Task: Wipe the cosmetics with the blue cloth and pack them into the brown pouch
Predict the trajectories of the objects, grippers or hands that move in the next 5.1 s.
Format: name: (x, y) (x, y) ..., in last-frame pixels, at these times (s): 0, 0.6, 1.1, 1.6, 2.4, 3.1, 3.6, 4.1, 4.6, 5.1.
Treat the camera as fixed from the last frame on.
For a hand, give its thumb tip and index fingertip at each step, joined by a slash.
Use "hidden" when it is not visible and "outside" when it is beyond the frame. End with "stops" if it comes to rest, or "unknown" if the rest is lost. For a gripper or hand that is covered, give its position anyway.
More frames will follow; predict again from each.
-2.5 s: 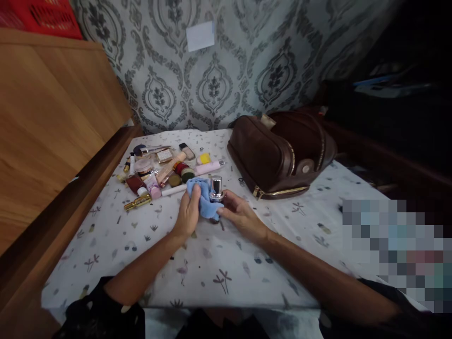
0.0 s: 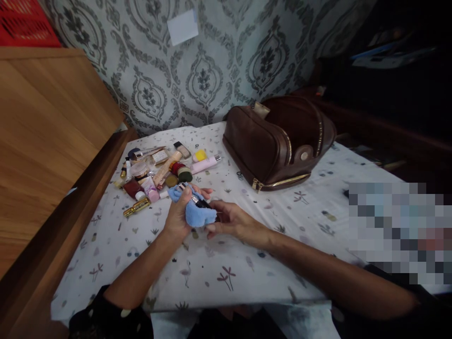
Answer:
blue cloth: (197, 213) (195, 208) (194, 206) (195, 207) (199, 212) (210, 212) (191, 198) (202, 201) (206, 204) (227, 198)
dark bottle with silver cap: (202, 202) (198, 199) (197, 196) (197, 194) (199, 192) (221, 197) (214, 202) (220, 192) (227, 188) (251, 182)
left hand: (191, 186)/(196, 195) (180, 183)/(189, 190) (178, 181)/(187, 188) (182, 191)/(194, 186) (189, 195)/(204, 190) (210, 196)/(207, 210) (198, 195)/(198, 189) (206, 202)/(200, 204) (207, 193)/(206, 198) (236, 192)/(231, 183)
right hand: (206, 228)/(205, 215) (206, 225)/(208, 215) (202, 226)/(208, 212) (212, 216)/(202, 223) (212, 208)/(208, 219) (218, 198)/(215, 197) (234, 183)/(229, 187) (241, 174)/(240, 183) (240, 181)/(240, 184) (285, 162)/(271, 170)

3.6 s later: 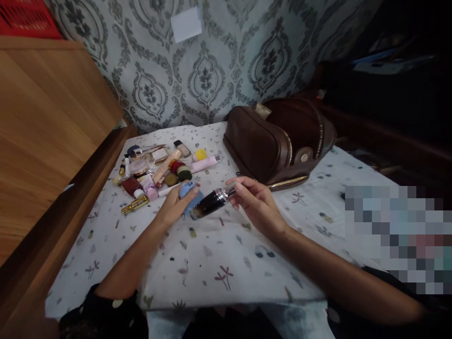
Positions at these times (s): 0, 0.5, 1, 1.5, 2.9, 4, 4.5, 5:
blue cloth: (191, 197) (201, 200) (206, 202) (226, 197) (286, 173) (285, 178) stops
dark bottle with silver cap: (213, 201) (220, 191) (227, 187) (252, 182) (300, 96) (271, 110) stops
left hand: (197, 194)/(197, 188) (206, 201)/(199, 202) (207, 192)/(205, 197) (235, 191)/(231, 183) (282, 163)/(286, 168) (282, 166)/(288, 171) (280, 167)/(287, 171) (279, 168)/(286, 171)
right hand: (234, 182)/(229, 187) (241, 173)/(240, 183) (240, 181)/(241, 183) (287, 163)/(272, 170) (300, 92)/(299, 92) (272, 116)/(269, 112) (273, 113)/(271, 102) (271, 117)/(269, 105)

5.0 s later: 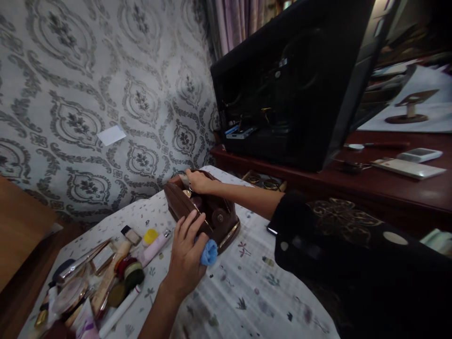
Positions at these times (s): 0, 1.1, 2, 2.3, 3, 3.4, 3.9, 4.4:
blue cloth: (209, 252) (209, 252) (154, 269) (159, 254) (168, 251) (167, 262) (159, 271) (160, 271)
pink tube with silver cap: (155, 247) (155, 247) (155, 247) (155, 247) (164, 244) (166, 255) (160, 260) (155, 258)
left hand: (202, 243)/(209, 243) (203, 245)/(209, 243) (145, 274)/(150, 262) (150, 261)/(153, 252) (160, 256)/(166, 239) (158, 266)/(166, 253) (153, 277)/(161, 263) (155, 276)/(162, 264)
right hand: (191, 187)/(187, 179) (198, 202)/(197, 207) (168, 269)/(159, 260) (174, 258)/(167, 250) (176, 260)/(168, 245) (174, 262)/(169, 245) (174, 267)/(167, 259) (176, 262)/(165, 253)

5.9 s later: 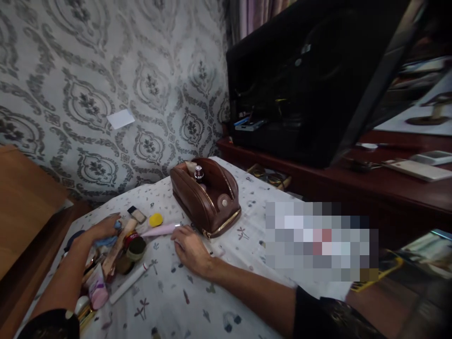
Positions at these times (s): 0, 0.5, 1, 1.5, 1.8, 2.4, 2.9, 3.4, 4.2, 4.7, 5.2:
blue cloth: (108, 237) (113, 225) (117, 236) (128, 255) (118, 271) (95, 287) (146, 273) (157, 278) (160, 277) (155, 278) (153, 284)
square gold compact: (117, 226) (114, 222) (124, 228) (137, 250) (132, 259) (112, 259) (156, 252) (168, 254) (162, 257) (165, 259) (167, 261)
left hand: (115, 230)/(122, 218) (116, 232)/(114, 214) (123, 238)/(115, 217) (139, 254)/(126, 248) (129, 260)/(117, 252) (111, 265)/(98, 262) (154, 264)/(150, 256) (156, 252)/(164, 251) (164, 264)/(161, 250) (148, 258)/(145, 252) (159, 279)/(156, 269)
right hand: (178, 244)/(170, 242) (178, 241)/(169, 243) (178, 242)/(169, 243) (172, 246)/(166, 246) (154, 292)/(156, 286) (151, 316)/(139, 299) (170, 251)/(165, 255) (164, 257)/(163, 250) (165, 258)/(166, 249) (166, 279)/(157, 251) (167, 275)/(160, 244)

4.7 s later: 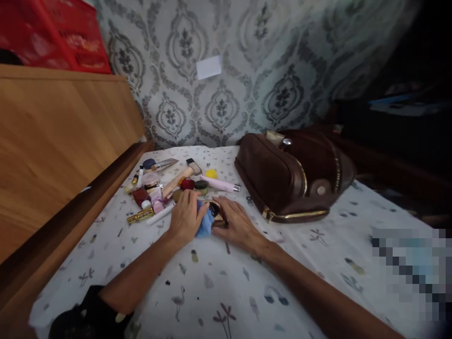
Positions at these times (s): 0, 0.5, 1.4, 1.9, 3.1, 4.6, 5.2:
blue cloth: (205, 219) (202, 223) (213, 225) (203, 216) (201, 209) (197, 215) (196, 214)
left hand: (205, 202)/(201, 196) (209, 223)/(208, 214) (211, 228)/(217, 218) (203, 210)/(210, 196) (198, 201)/(202, 191) (199, 205)/(203, 201) (199, 203)/(204, 201)
right hand: (212, 226)/(210, 201) (214, 224)/(214, 197) (218, 229)/(213, 207) (220, 232)/(213, 202) (225, 228)/(215, 214) (218, 220)/(214, 217) (219, 219)/(213, 210)

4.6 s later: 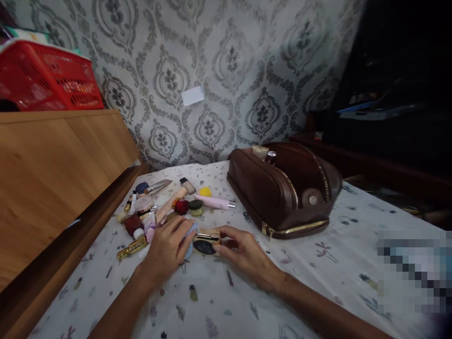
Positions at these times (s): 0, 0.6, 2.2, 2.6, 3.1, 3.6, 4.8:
blue cloth: (189, 242) (188, 242) hidden (192, 233) (191, 230) (193, 229) (207, 244)
square gold compact: (206, 243) (206, 242) (217, 226) (214, 229) (215, 232) (215, 230) (223, 245)
right hand: (212, 246)/(208, 242) (213, 244)/(207, 234) (232, 228)/(227, 229) (223, 245)/(219, 210) (227, 226)/(227, 221) (222, 239)/(218, 211) (212, 265)/(212, 220)

